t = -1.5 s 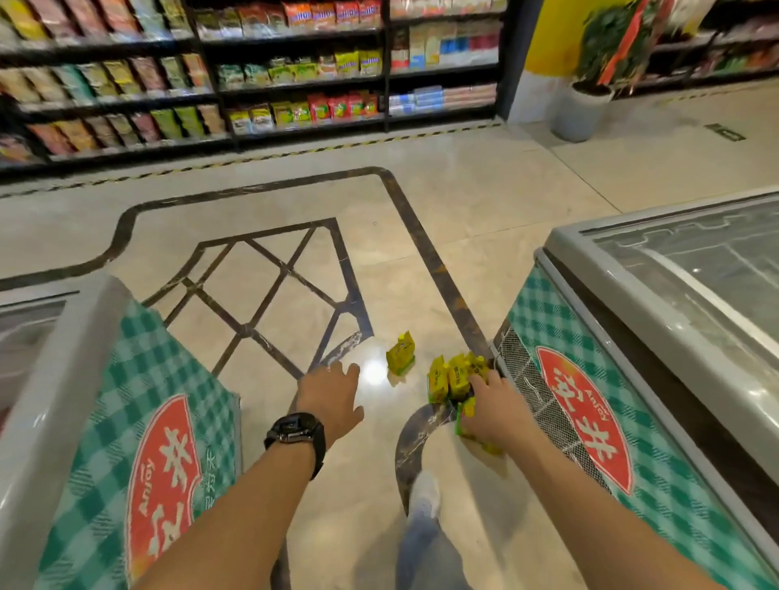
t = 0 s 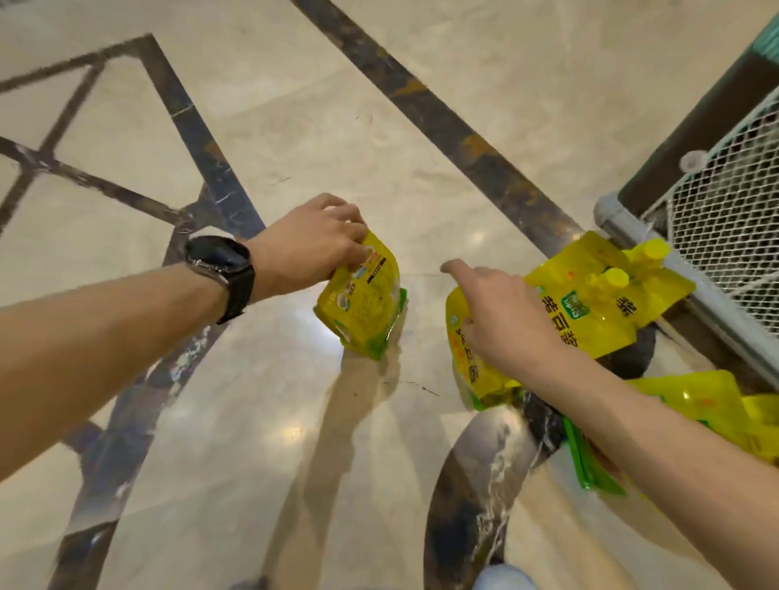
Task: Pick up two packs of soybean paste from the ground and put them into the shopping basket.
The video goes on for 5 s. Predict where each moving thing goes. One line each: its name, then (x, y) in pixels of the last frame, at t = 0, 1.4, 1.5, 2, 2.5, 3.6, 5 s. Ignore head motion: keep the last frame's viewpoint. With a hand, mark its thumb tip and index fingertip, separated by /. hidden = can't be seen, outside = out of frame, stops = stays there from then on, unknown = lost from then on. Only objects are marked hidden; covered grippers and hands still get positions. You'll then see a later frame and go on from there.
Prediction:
yellow-green soybean paste pouch: (363, 298) (314, 340) (315, 342) (305, 337) (296, 352) (301, 351) (311, 358)
yellow-green soybean paste pouch: (477, 350) (426, 323) (427, 324) (425, 319) (423, 317) (395, 321) (402, 343)
left hand: (336, 269)/(347, 266) (308, 367)/(309, 322) (305, 369)/(307, 324) (302, 346)/(305, 305) (299, 358)/(302, 344) (306, 367)/(289, 339) (323, 371)/(306, 347)
right hand: (475, 311)/(444, 263) (432, 340)/(432, 270) (434, 347)/(429, 307) (432, 339)/(432, 305) (434, 334)/(427, 303) (401, 324)/(407, 302) (404, 355)/(403, 334)

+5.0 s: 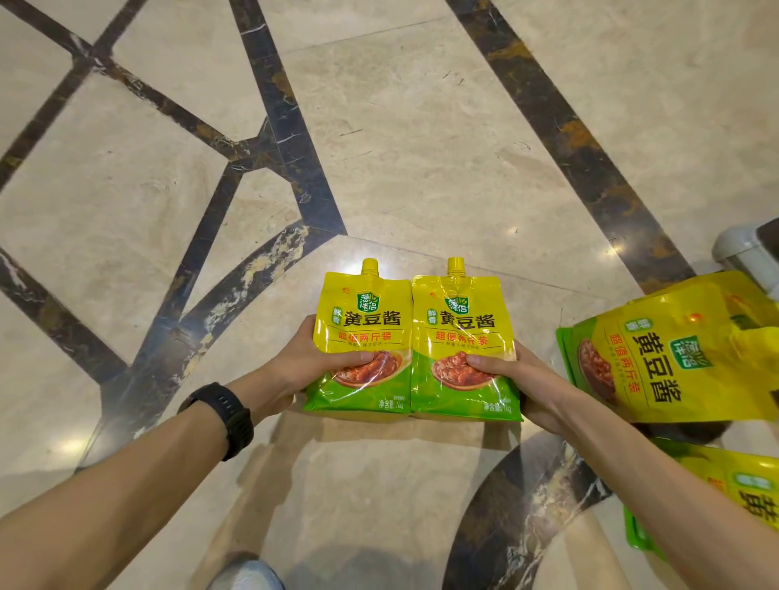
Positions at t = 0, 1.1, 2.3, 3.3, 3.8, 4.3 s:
yellow-green soybean paste pouch: (362, 343) (285, 535) hidden hidden hidden hidden
yellow-green soybean paste pouch: (463, 347) (534, 513) hidden hidden hidden hidden
left hand: (373, 360)/(352, 325) outside/(253, 479) unknown
right hand: (465, 362)/(462, 335) outside/(521, 505) unknown

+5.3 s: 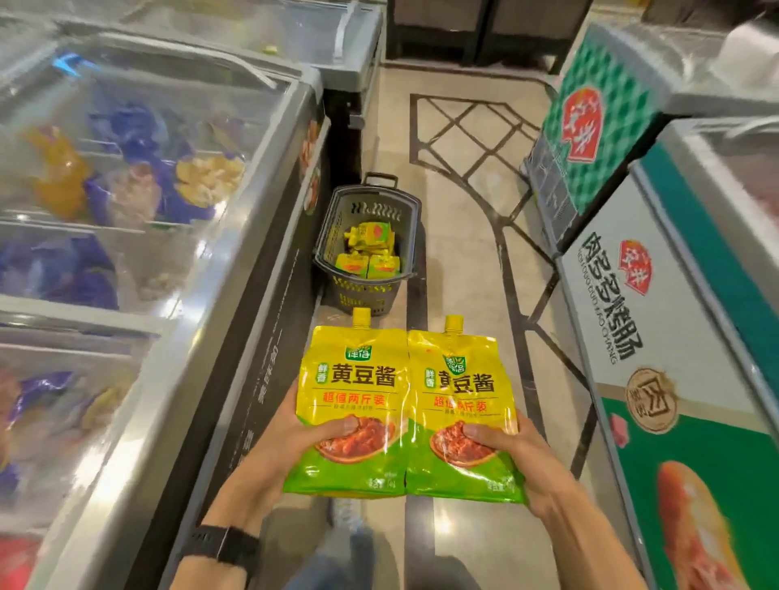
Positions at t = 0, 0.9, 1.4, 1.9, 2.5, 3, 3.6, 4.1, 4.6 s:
yellow-green soybean paste pouch: (352, 409) (376, 232) (357, 221) (359, 252) (351, 281) (347, 288) (348, 286) stops
yellow-green soybean paste pouch: (463, 415) (452, 190) (411, 170) (394, 193) (381, 211) (368, 227) (370, 225) (369, 224) (374, 219)
left hand: (358, 436)/(339, 377) (396, 185)/(371, 191) (362, 164)/(349, 180) (366, 212)/(350, 225) (351, 259)/(351, 238) (359, 262)/(353, 255) (361, 252)/(357, 246) (361, 254)/(359, 244) (363, 235)/(359, 226)
right hand: (468, 450)/(459, 405) (458, 183)/(448, 200) (409, 155)/(413, 181) unknown

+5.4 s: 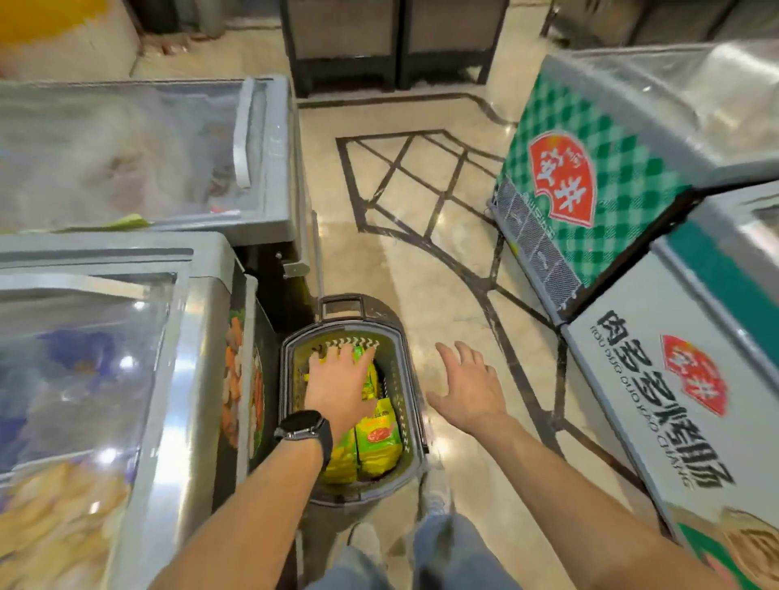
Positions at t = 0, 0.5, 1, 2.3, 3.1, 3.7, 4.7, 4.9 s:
left hand: (379, 395)/(370, 344) (513, 421)/(518, 364) outside unknown
right hand: (426, 390)/(439, 340) (603, 474)/(636, 444) outside unknown

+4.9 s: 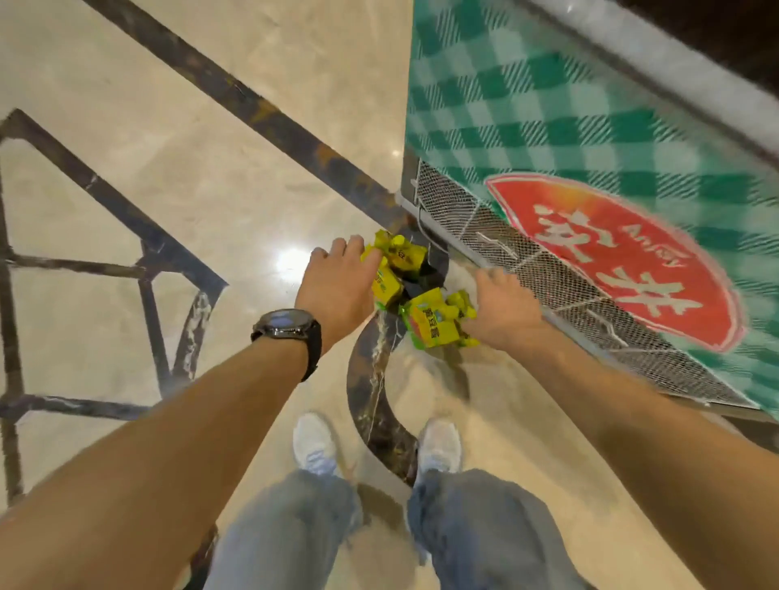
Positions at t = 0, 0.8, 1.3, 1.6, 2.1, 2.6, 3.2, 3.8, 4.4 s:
yellow-green soybean paste pouch: (385, 286) (376, 290) (370, 294) (369, 293) (356, 301) (354, 301) (358, 305) (355, 310) (354, 314)
yellow-green soybean paste pouch: (430, 320) (430, 322) (422, 321) (423, 318) (417, 304) (417, 305) (414, 306) (407, 323) (410, 325)
left hand: (365, 289)/(370, 256) (377, 278)/(377, 260) (372, 284)/(367, 271) (357, 286)/(351, 288) (351, 313)/(351, 292) (356, 315)/(356, 292) (362, 326)/(359, 296) (360, 335)/(359, 303) (355, 326)/(356, 303)
right hand: (465, 324)/(475, 284) (438, 308)/(422, 283) (419, 303)/(411, 287) (417, 308)/(424, 301) (415, 299)/(419, 289) (417, 301)/(422, 292) (419, 300)/(421, 300) (413, 309)/(414, 302) (407, 328)/(414, 309)

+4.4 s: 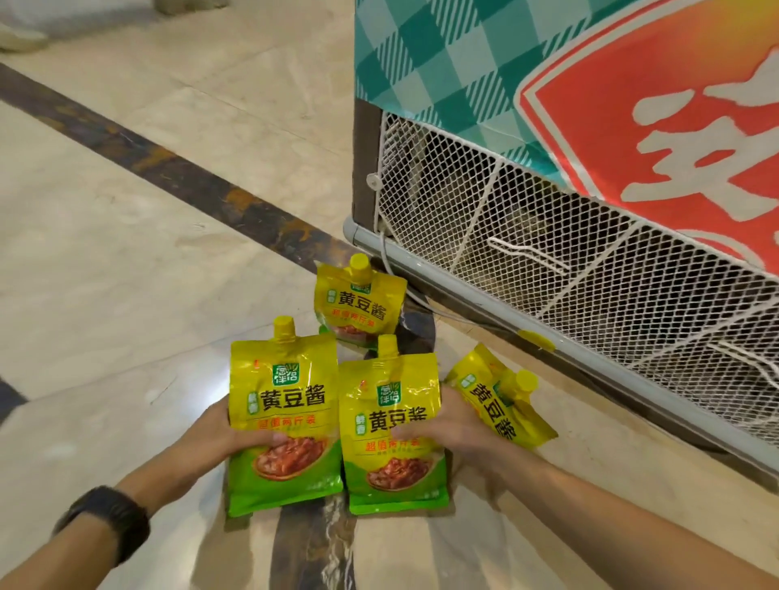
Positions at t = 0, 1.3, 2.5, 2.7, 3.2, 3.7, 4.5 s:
yellow-green soybean paste pouch: (285, 423) (279, 459) hidden hidden hidden hidden hidden
yellow-green soybean paste pouch: (392, 432) (381, 450) hidden hidden hidden hidden hidden
left hand: (285, 445)/(288, 400) (288, 477)/(281, 434) unknown
right hand: (392, 435)/(397, 396) (372, 455)/(387, 420) unknown

